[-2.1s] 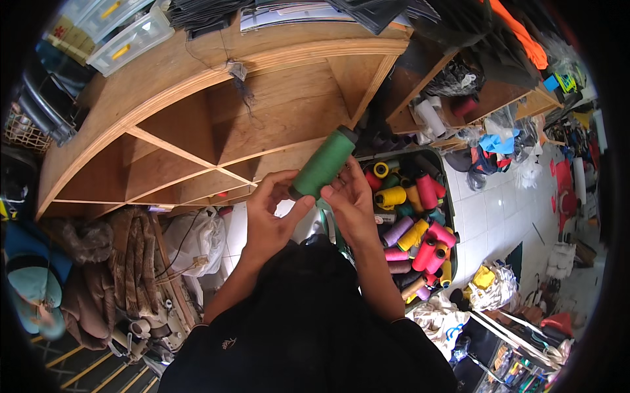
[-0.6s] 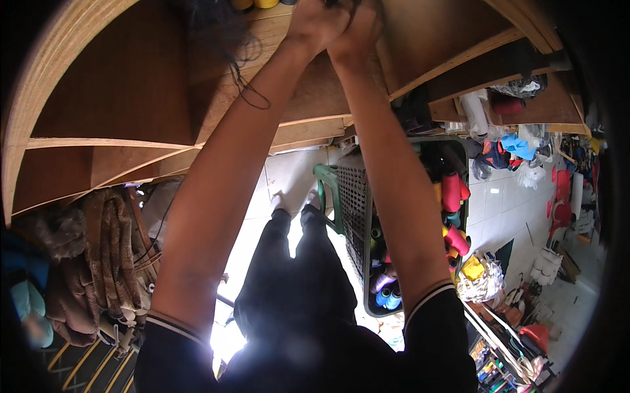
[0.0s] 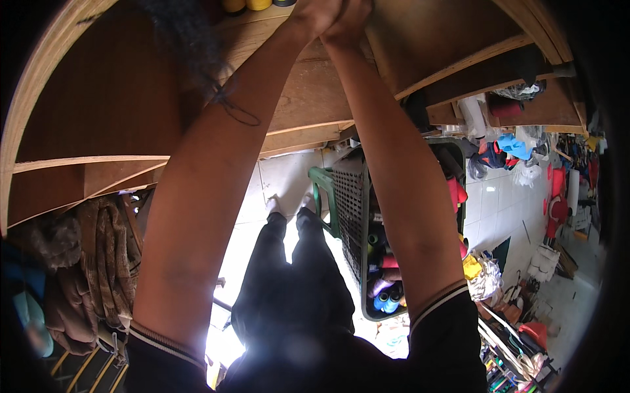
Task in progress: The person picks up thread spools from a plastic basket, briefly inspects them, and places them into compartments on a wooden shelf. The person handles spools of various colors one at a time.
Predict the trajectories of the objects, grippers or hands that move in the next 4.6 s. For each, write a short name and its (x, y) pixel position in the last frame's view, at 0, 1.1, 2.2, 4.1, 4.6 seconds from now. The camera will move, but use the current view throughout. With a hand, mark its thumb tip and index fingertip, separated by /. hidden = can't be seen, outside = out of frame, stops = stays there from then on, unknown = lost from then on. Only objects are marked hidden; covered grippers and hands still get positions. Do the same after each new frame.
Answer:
pinkish-red thread spool: (454, 194) (454, 194) (454, 194) (424, 160) (424, 155)
left hand: outside (341, 127)/(369, 128) (361, 268)/(364, 218) (224, 243)/(224, 244) (224, 251)/(224, 253)
right hand: outside (340, 204)/(347, 138) (334, 190)/(291, 183) (425, 167)/(442, 151) (415, 191)/(417, 168)

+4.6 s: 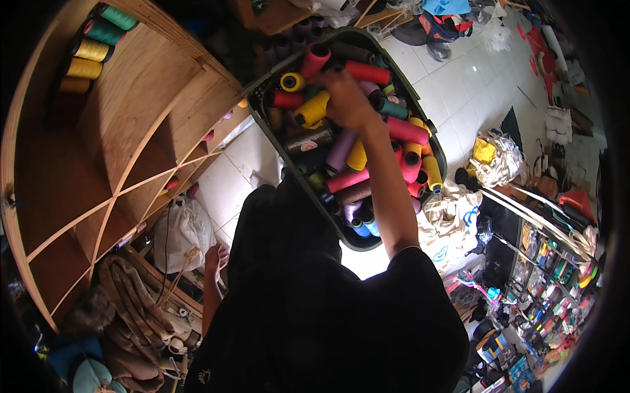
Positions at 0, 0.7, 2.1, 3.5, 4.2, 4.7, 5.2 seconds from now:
green thread spool with black core: hidden hidden hidden (206, 189) (174, 174) (132, 200) (107, 208)
yellow thread spool: (312, 109) (297, 102) (282, 122) stops
left hand: (218, 244)/(221, 245) (214, 231)/(216, 233) (232, 155)/(225, 140) (208, 189)/(198, 174) (194, 177)/(167, 165) (154, 215)/(122, 190) (97, 227)/(104, 192)
right hand: (325, 100)/(309, 78) (299, 110)/(313, 84) (304, 95)/(312, 73) (382, 109)/(382, 89) (197, 194)/(177, 167) (151, 198)/(151, 194) (140, 207)/(143, 202)

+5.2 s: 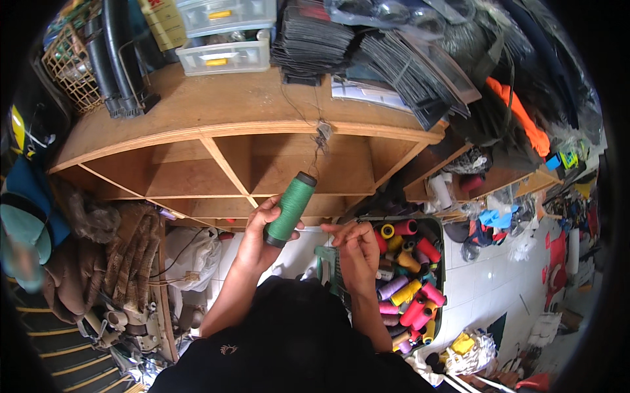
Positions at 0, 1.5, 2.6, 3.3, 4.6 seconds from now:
green thread spool with black core: (290, 209) (254, 238) (246, 246) (257, 232) (241, 222)
left hand: (276, 210)/(289, 197) (255, 251)/(248, 235) (253, 258)/(246, 238) (235, 227)/(246, 224) (220, 219)/(227, 221)
right hand: (350, 239)/(348, 238) (273, 250)/(276, 250) (267, 258)/(266, 246) (261, 260)/(276, 212) (252, 241)/(249, 238)

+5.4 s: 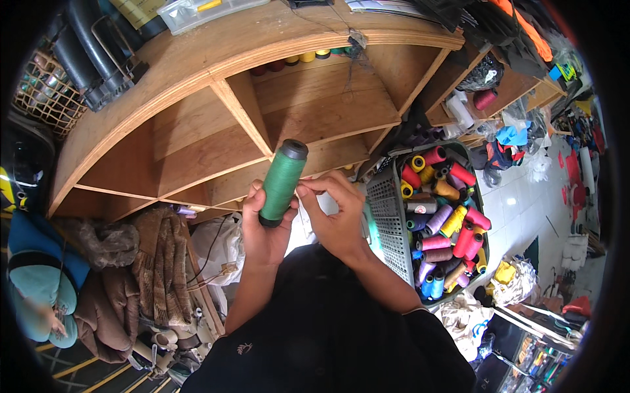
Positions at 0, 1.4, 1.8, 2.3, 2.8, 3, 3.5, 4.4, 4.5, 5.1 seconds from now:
green thread spool with black core: (282, 183) (298, 192) (301, 187) (310, 192) (312, 193) (323, 189) (335, 179) (271, 66) (267, 67) (257, 67)
left hand: (256, 190)/(268, 189) (269, 189)/(292, 193) (271, 185)/(280, 196) (293, 195)/(289, 199) (286, 192)/(292, 199) (300, 194)/(301, 197) (314, 184)/(315, 187) (292, 68)/(282, 77) (293, 68)/(280, 76) (287, 67)/(265, 65)
right hand: (301, 190)/(302, 185) (306, 198)/(292, 155) (344, 170)/(312, 132) (313, 179)/(309, 142) (313, 187)/(314, 149) (362, 153)/(327, 135) (331, 185)/(337, 154) (278, 73)/(282, 71) (274, 71)/(276, 69) (269, 75)/(267, 74)

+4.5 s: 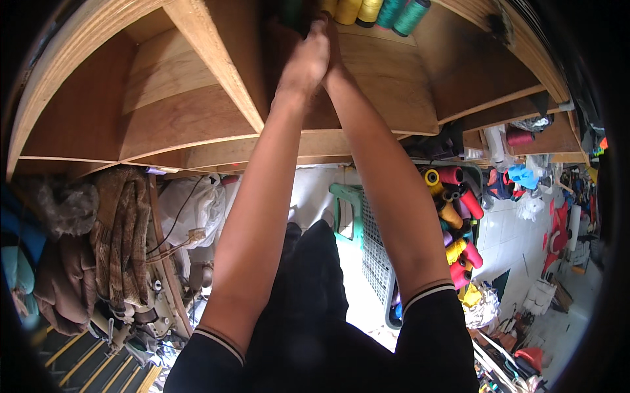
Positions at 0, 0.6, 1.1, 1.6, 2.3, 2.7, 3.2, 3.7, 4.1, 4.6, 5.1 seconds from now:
green thread spool with black core: (291, 14) (278, 12) stops
mustard-brown thread spool: (451, 215) (451, 215) (451, 215) (451, 215) (451, 215) (451, 215) (451, 215) (446, 210) (438, 205) stops
left hand: (328, 25)/(304, 31) (318, 23)/(289, 14) (320, 17)/(277, 18) (341, 64)/(313, 55) (313, 193)/(343, 192) (405, 293)/(411, 237) (232, 253)/(233, 240) (231, 273)/(228, 261) (234, 267)/(230, 264) (232, 267)/(230, 266) (239, 262)/(237, 261)
right hand: (299, 23)/(301, 22) (289, 27)/(287, 25) (293, 27)/(288, 24) (327, 48)/(317, 41) (325, 242)/(348, 201) (406, 224)/(368, 207) (444, 246)/(442, 240) (447, 220)/(453, 208) (436, 216)/(445, 202) (445, 198)/(456, 190) (458, 197)/(466, 193)

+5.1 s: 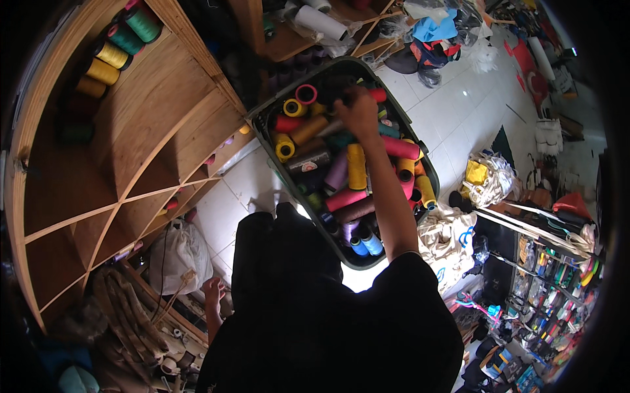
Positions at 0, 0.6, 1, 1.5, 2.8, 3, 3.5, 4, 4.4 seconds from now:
black thread spool: (348, 99) (317, 153) (267, 186) (237, 190) (343, 129) stops
dark green thread spool with lime core: hidden hidden hidden hidden (374, 94) (406, 99) (257, 208) (206, 224) (208, 219)
left hand: (218, 279)/(219, 279) (215, 214)/(208, 202) (268, 200)/(270, 180) (232, 196)/(222, 170) (204, 231)/(203, 227) (218, 223)/(212, 214) (271, 225)/(260, 195) (200, 248)/(217, 198) (219, 244)/(195, 206)
right hand: (338, 103)/(347, 91) (344, 149)/(338, 130) (277, 173)/(275, 136) (244, 219)/(246, 179) (384, 98)/(389, 98) (414, 106)/(414, 104) (261, 207)/(260, 174) (234, 225)/(227, 193) (215, 231)/(214, 198)

